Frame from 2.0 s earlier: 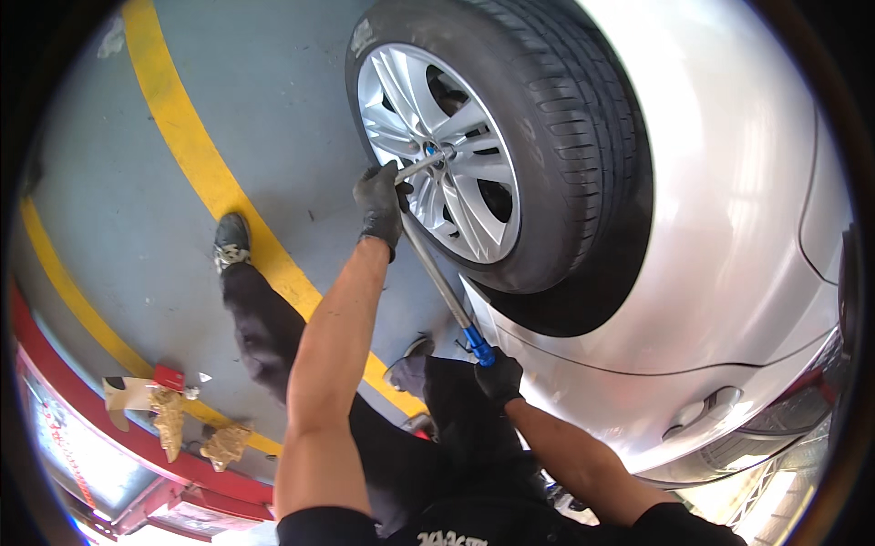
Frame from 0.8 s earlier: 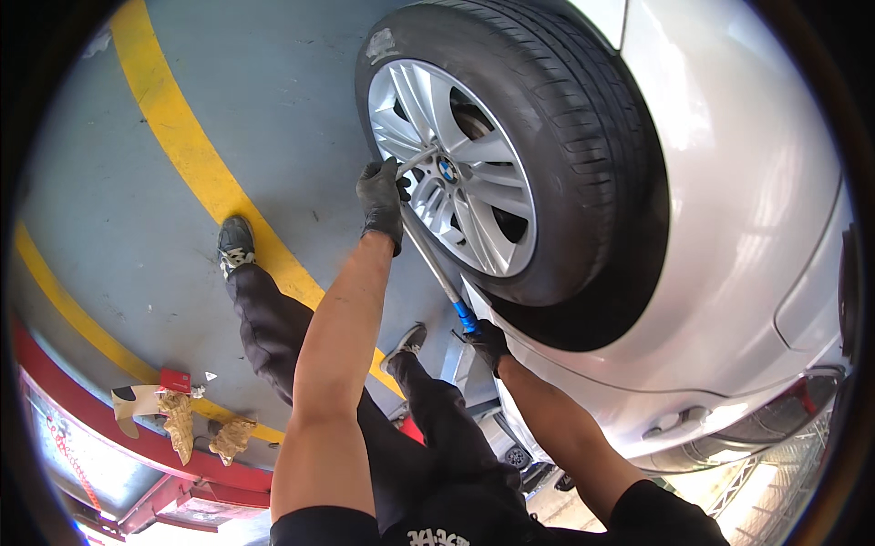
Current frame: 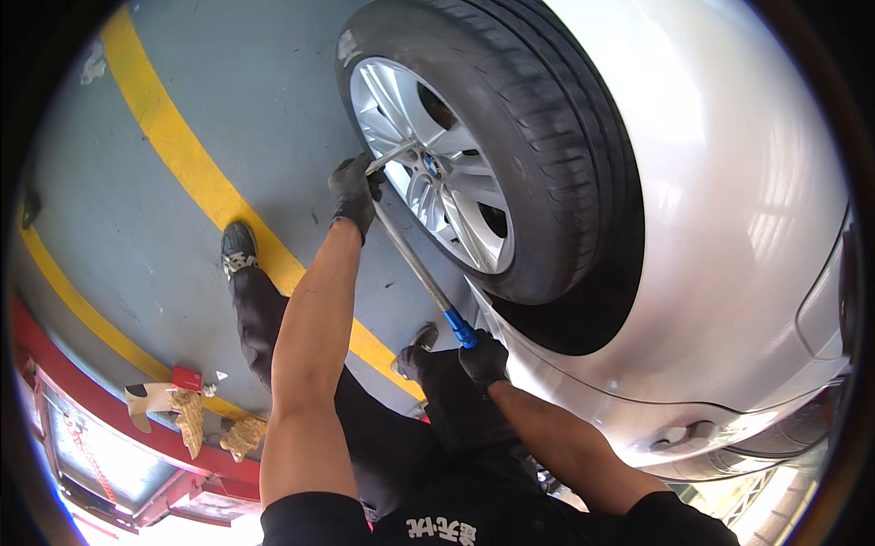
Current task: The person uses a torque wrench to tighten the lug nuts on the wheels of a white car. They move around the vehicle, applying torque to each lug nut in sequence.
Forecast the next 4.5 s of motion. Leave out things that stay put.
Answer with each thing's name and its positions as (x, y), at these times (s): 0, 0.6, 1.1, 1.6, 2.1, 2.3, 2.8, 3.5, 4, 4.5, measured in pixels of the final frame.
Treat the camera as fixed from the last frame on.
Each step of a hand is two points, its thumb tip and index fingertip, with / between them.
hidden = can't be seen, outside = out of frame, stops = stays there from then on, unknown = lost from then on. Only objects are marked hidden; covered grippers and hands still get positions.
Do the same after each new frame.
torque wrench with blue handle: (425, 278) (428, 273) (386, 355) (388, 341) (356, 297) (275, 204) hidden hidden hidden hidden
left hand: (365, 152)/(374, 158) (366, 147)/(373, 152) (411, 158)/(402, 150) (368, 160)/(368, 152) (82, 381)/(89, 365) unknown
right hand: (466, 339)/(470, 338) (466, 347)/(476, 340) (439, 399)/(444, 392) (455, 399)/(459, 389) (451, 366)/(465, 366) (356, 276)/(360, 278) outside unknown

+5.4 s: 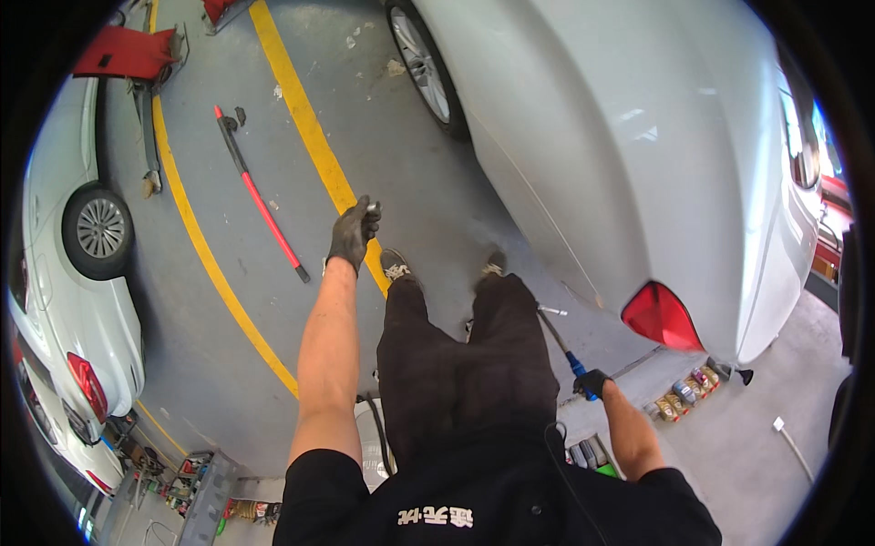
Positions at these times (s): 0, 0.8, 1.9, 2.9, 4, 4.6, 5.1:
torque wrench with blue handle: (563, 347) (453, 197) (409, 141) (419, 148) (404, 96) (422, 131) (421, 137)
small silver socket adapter: (372, 206) (417, 115) hidden hidden (405, 45) (429, 57) (435, 60)
left hand: (359, 200)/(368, 206) (406, 111)/(409, 111) (442, 60)/(442, 61) (439, 57)/(444, 68) (398, 82)/(407, 83) stops
right hand: (567, 382)/(570, 385) (472, 231)/(480, 232) (430, 149)/(434, 148) (430, 154)/(436, 153) (407, 105)/(423, 84) (451, 201)/(459, 200) (449, 200)/(458, 199)

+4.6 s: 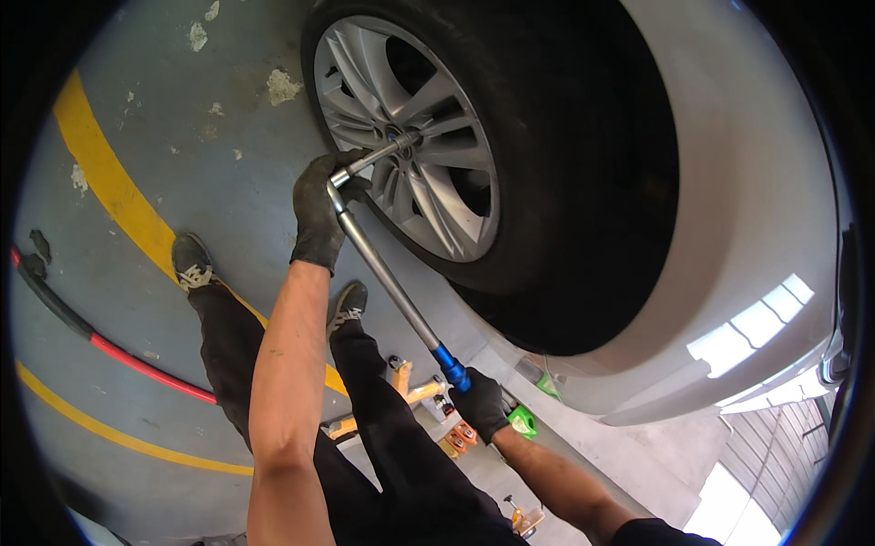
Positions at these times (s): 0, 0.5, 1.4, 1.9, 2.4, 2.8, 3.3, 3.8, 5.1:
torque wrench with blue handle: (403, 300) (392, 296) (435, 320) (424, 309) (412, 298) (415, 308) (403, 293) (402, 303) (404, 278)
left hand: (329, 156)/(350, 154) (319, 154)/(336, 150) (342, 182)/(355, 181) (348, 178)/(362, 179) (345, 172)/(358, 174) (322, 186)/(332, 184) (329, 177)/(342, 176) (329, 168)/(339, 170) (312, 153)/(322, 152)
right hand: (457, 382)/(462, 375) (438, 362)/(445, 355) (494, 406)/(500, 391) (469, 382)/(478, 375) (457, 366)/(462, 356) (473, 382)/(481, 370) (454, 365)/(463, 357) (461, 396)/(467, 370) (471, 369)/(479, 356)

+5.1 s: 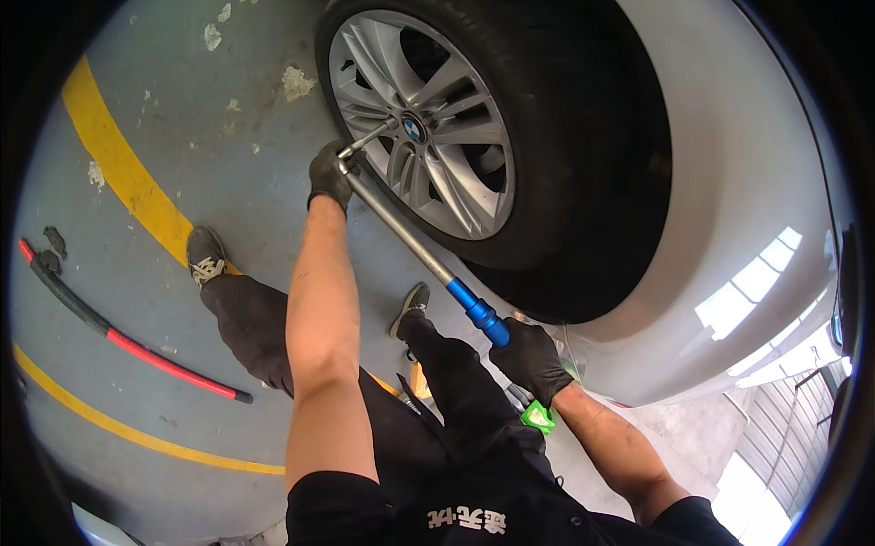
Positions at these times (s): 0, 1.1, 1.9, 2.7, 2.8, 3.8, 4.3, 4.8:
torque wrench with blue handle: (428, 259) (412, 250) (398, 233) (395, 241) (398, 239) (371, 308) (255, 207) hidden
small silver socket adapter: (431, 123) (431, 123) (431, 123) hidden hidden (333, 149) hidden hidden
left hand: (336, 144)/(345, 144) (341, 137)/(348, 138) (353, 113)/(359, 120) (338, 118)/(345, 124) (343, 115)/(349, 120) (329, 145)/(331, 140) unknown
right hand: (495, 347)/(501, 334) (483, 336)/(487, 325) (430, 306)/(439, 299) (440, 304)/(447, 303) (439, 302)/(445, 301) (449, 355)/(450, 344) (393, 278)/(408, 249) unknown

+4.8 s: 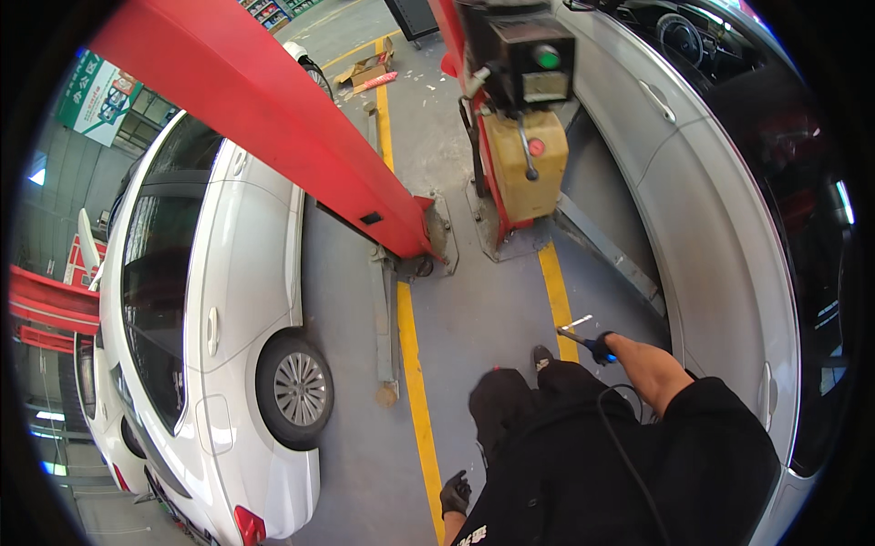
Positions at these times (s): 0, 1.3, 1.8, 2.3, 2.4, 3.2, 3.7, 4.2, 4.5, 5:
torque wrench with blue handle: (581, 341) (420, 112) (442, 78) (492, 61) (498, 59) (509, 63) stops
small silver socket adapter: hidden hidden hidden (416, 39) (427, 35) (508, 40) (524, 43) stops
left hand: (458, 476)/(461, 469) (392, 160)/(396, 163) (355, 152)/(361, 153) (411, 51)/(415, 53) (422, 46)/(427, 48) (511, 43)/(513, 45) (526, 46)/(528, 47) (534, 48)/(535, 50) stops
right hand: (591, 360)/(596, 361) (428, 134)/(432, 135) (435, 87)/(435, 89) (485, 67)/(485, 68) (494, 64)/(494, 65) (512, 54)/(517, 57) (507, 46)/(516, 50) (506, 44)/(510, 47) (508, 45)/(513, 49) (513, 48)/(519, 52)

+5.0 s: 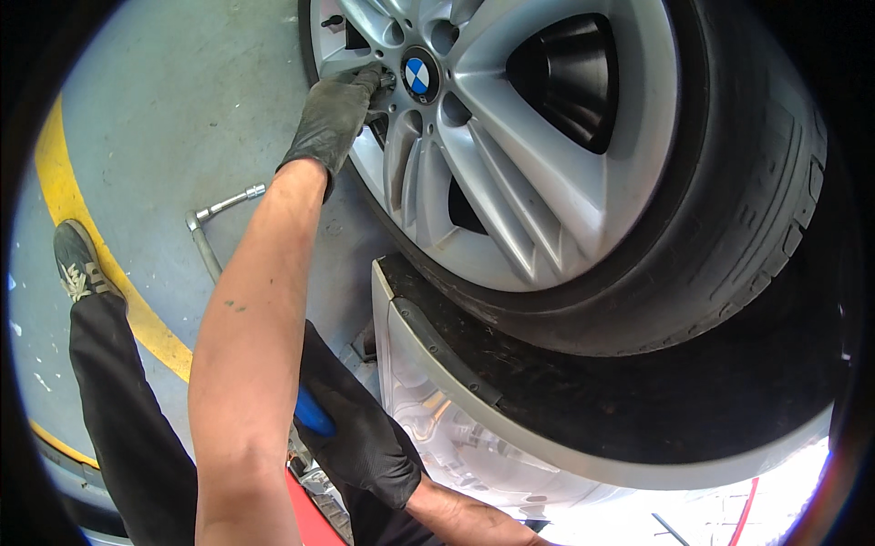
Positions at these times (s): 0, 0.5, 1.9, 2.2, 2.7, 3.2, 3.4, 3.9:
torque wrench with blue handle: (219, 277) (211, 263) (361, 356) (361, 335) (362, 334) (328, 269) (327, 278) (344, 292)
small silver socket adapter: (387, 81) (385, 82) (367, 79) (376, 86) (384, 83) (380, 87) (371, 83) (381, 96)
left hand: (389, 74)/(388, 80) (392, 78)/(392, 79) (256, 108)/(268, 118) (267, 114)/(278, 118) (264, 108)/(265, 116) (285, 99)/(303, 101) (280, 99)/(294, 106) (283, 108)/(294, 112)
right hand: (311, 426)/(315, 374) (313, 425)/(316, 374) (463, 519)/(461, 460) (447, 479)/(443, 427) (458, 485)/(454, 432) (369, 363)/(378, 348) (376, 383)/(387, 366) (395, 383)/(401, 376)

